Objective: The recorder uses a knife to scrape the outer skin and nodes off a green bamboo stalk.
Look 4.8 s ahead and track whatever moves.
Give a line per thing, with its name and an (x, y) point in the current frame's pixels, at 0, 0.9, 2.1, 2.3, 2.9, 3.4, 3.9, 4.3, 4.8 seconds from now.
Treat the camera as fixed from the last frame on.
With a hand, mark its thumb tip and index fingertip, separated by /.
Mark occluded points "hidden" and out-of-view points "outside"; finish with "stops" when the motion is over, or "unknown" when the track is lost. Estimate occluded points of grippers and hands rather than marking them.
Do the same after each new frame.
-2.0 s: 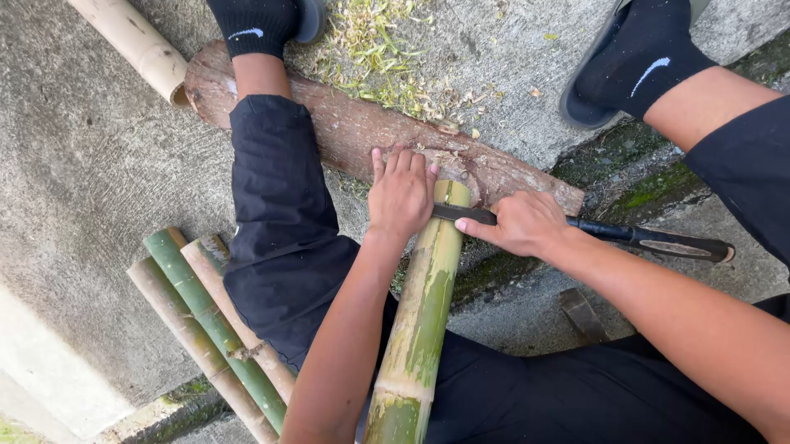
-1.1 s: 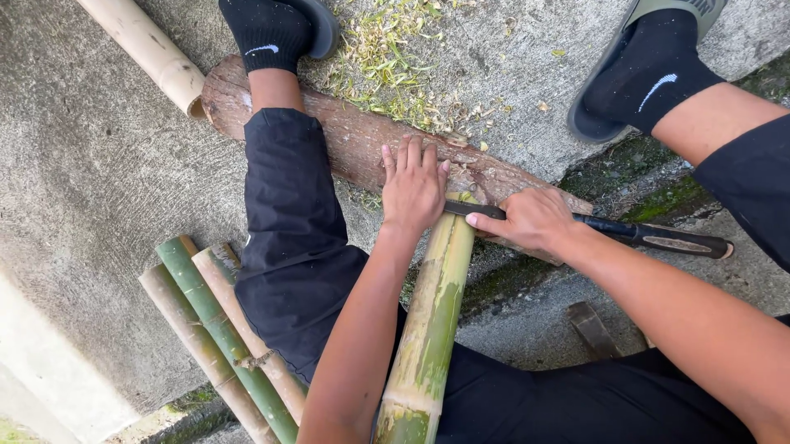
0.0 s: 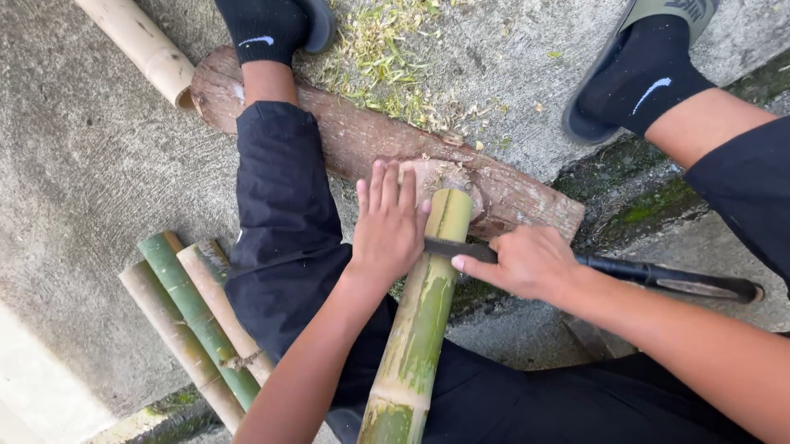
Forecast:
knife with long black handle: (464, 249) (452, 262) (460, 243) (461, 240) (464, 221) (464, 215) (464, 210) (466, 200) (455, 269)
left hand: (425, 206)/(405, 170) (411, 216)/(391, 188) (423, 197)/(402, 169) (425, 193)/(404, 166) (429, 178)/(409, 152) (429, 173)/(409, 149) (429, 169)/(412, 146) (432, 158)/(412, 137) (415, 226)/(396, 192)
right hand: (457, 268)/(516, 278) (444, 281)/(508, 289) (452, 261)/(509, 269) (454, 257)/(504, 265) (458, 236)/(512, 246) (458, 232)/(513, 242) (458, 225)/(512, 234) (461, 213)/(516, 226) (446, 288)/(500, 294)

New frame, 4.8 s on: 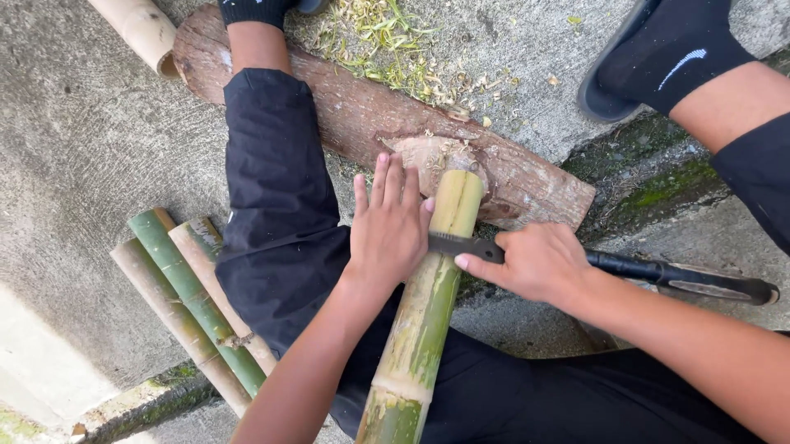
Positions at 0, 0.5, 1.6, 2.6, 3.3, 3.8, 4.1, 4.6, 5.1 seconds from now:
knife with long black handle: (469, 247) (470, 242) (468, 242) (470, 219) (470, 213) (470, 206) (469, 227) (472, 210) (471, 204)
left hand: (429, 202)/(410, 166) (434, 193)/(413, 155) (435, 191)/(414, 152) (440, 170)/(420, 134) (439, 168)/(420, 134) (439, 162)/(419, 129) (438, 181)/(417, 143) (444, 162)/(425, 127) (441, 158)/(424, 126)
right hand: (460, 267)/(514, 273) (462, 260)/(511, 268) (462, 258)/(509, 270) (463, 235)/(504, 248) (462, 229)/(508, 242) (464, 223)/(516, 240) (463, 243)/(493, 242) (465, 225)/(499, 239) (464, 219)/(513, 236)

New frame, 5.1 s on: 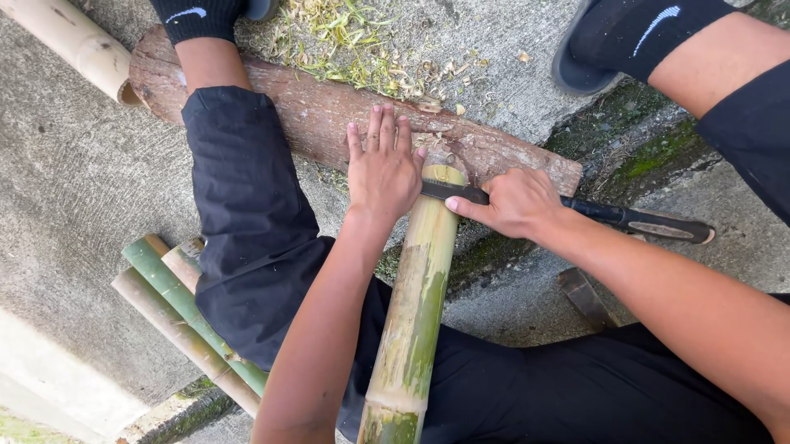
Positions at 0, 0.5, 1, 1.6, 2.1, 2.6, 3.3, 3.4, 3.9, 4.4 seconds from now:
knife with long black handle: (457, 192) (455, 189) (456, 184) (454, 178) (470, 218) (476, 250) (469, 236) (469, 236) (469, 230) (468, 221)
left hand: (421, 148)/(401, 115) (419, 144)/(399, 111) (420, 143)/(400, 110) (418, 136)/(399, 106) (427, 176)/(405, 140) (423, 189)/(396, 151) (424, 176)/(399, 137) (424, 174)/(399, 135) (425, 172)/(400, 132) (426, 160)/(401, 122)
right hand: (450, 209)/(505, 221) (448, 204)/(505, 217) (449, 202)/(505, 212) (448, 195)/(504, 206) (463, 240)/(506, 237) (472, 268)/(529, 275) (465, 255)/(519, 265) (465, 254)/(517, 265) (464, 250)/(514, 258) (462, 239)/(501, 246)

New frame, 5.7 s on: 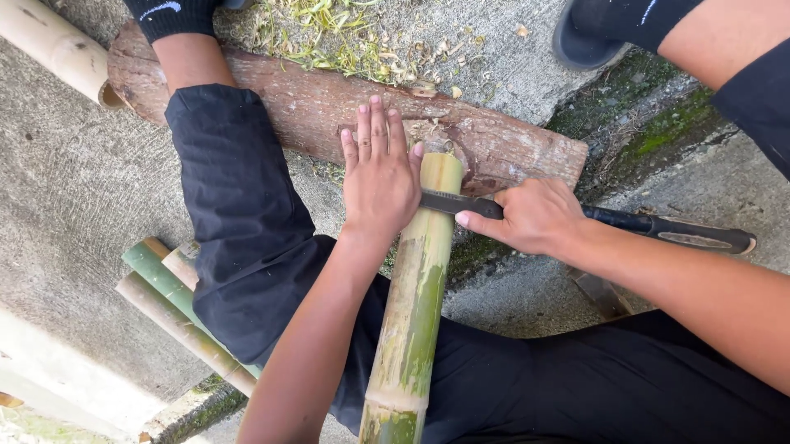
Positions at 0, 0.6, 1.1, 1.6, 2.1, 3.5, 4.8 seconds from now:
knife with long black handle: (465, 205) (465, 177) (464, 198) (459, 232) (460, 218) (451, 194) (455, 221)
left hand: (417, 148)/(388, 110) (420, 121)/(393, 87) (417, 142)/(390, 102) (408, 174)/(379, 141) (410, 164)/(379, 129) (400, 157)/(376, 121) (405, 190)/(377, 153)
right hand: (460, 223)/(498, 226) (461, 196)/(519, 209) (464, 223)/(523, 230) (459, 255)/(531, 263) (456, 241)/(511, 244) (449, 218)/(512, 221) (453, 242)/(512, 239)

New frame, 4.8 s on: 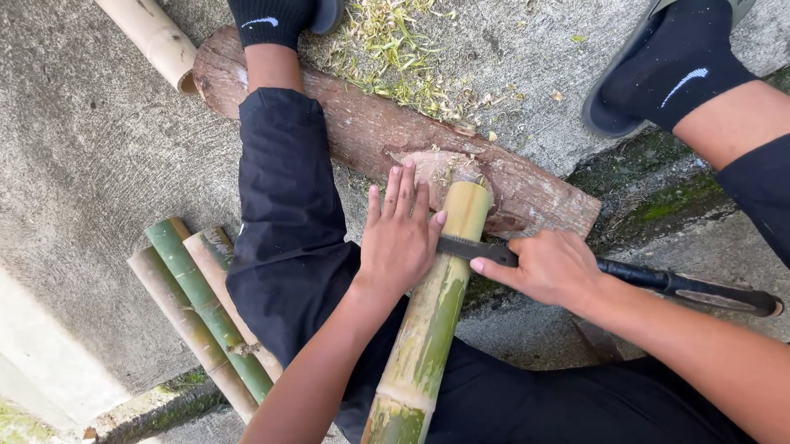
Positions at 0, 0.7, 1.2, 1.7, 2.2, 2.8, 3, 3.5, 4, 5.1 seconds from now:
knife with long black handle: (479, 252) (480, 248) (475, 289) (479, 290) (486, 247) (537, 108) (522, 123) (494, 208) (472, 215) (483, 211)
left hand: (440, 216)/(419, 181) (440, 213)/(420, 178) (432, 243)/(408, 201) (436, 246)/(411, 203) (455, 284)/(426, 235) (480, 218)/(440, 194) (488, 242)/(449, 179) (488, 253)/(436, 235) (585, 423)/(559, 355) (447, 161)/(442, 145)
right hand: (475, 269)/(526, 277) (475, 265)/(525, 268) (471, 308)/(531, 315) (477, 311)/(535, 318) (492, 273)/(542, 293) (557, 146)/(592, 197) (540, 154)/(586, 202) (499, 230)/(552, 252) (474, 234)/(526, 253) (477, 231)/(542, 243)

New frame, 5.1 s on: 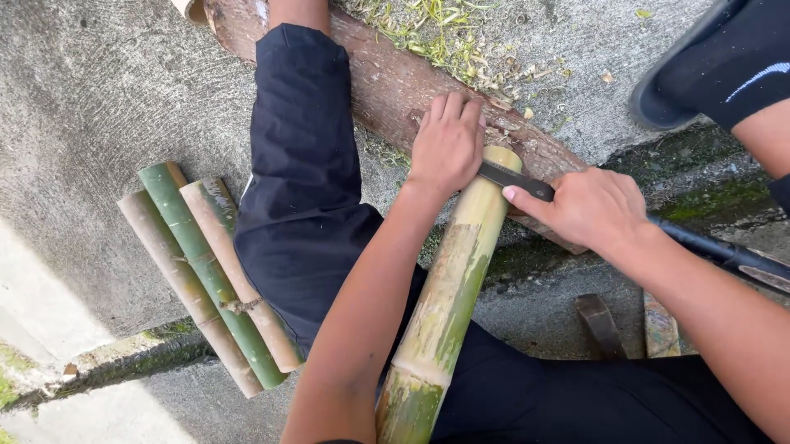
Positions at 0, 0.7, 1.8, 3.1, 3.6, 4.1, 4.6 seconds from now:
knife with long black handle: (515, 180) (514, 189) (512, 180) (510, 177) (513, 169) (519, 151) (588, 58)
left hand: (483, 121)/(478, 103) (487, 121)/(479, 99) (483, 117)/(481, 87) (468, 125)/(459, 103) (470, 120)/(461, 97) (474, 105)/(473, 73) (483, 175)/(472, 157)
right hand: (507, 200)/(573, 220) (507, 208)/(570, 234) (504, 198)/(564, 222) (507, 197)/(587, 215) (511, 188)/(593, 207) (516, 170)/(589, 186) (616, 98)/(745, 164)

